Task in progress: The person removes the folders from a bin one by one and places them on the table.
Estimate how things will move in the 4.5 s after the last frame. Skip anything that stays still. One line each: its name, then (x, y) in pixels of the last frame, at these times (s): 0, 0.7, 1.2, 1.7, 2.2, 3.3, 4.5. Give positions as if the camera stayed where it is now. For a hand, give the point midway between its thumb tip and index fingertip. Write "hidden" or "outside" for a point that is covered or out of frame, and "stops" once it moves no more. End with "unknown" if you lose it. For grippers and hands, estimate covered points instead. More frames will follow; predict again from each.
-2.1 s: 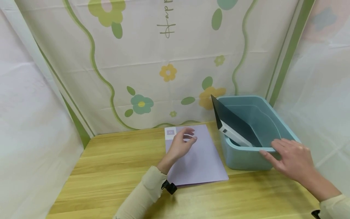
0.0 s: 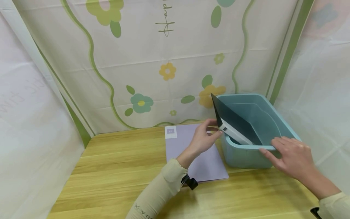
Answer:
black folder with white spine label: (235, 125) (238, 123) (242, 121) (247, 118) (246, 118) (242, 117) (239, 111)
left hand: (222, 127) (230, 123) (239, 117) (248, 114) (248, 111) (244, 120) (230, 113)

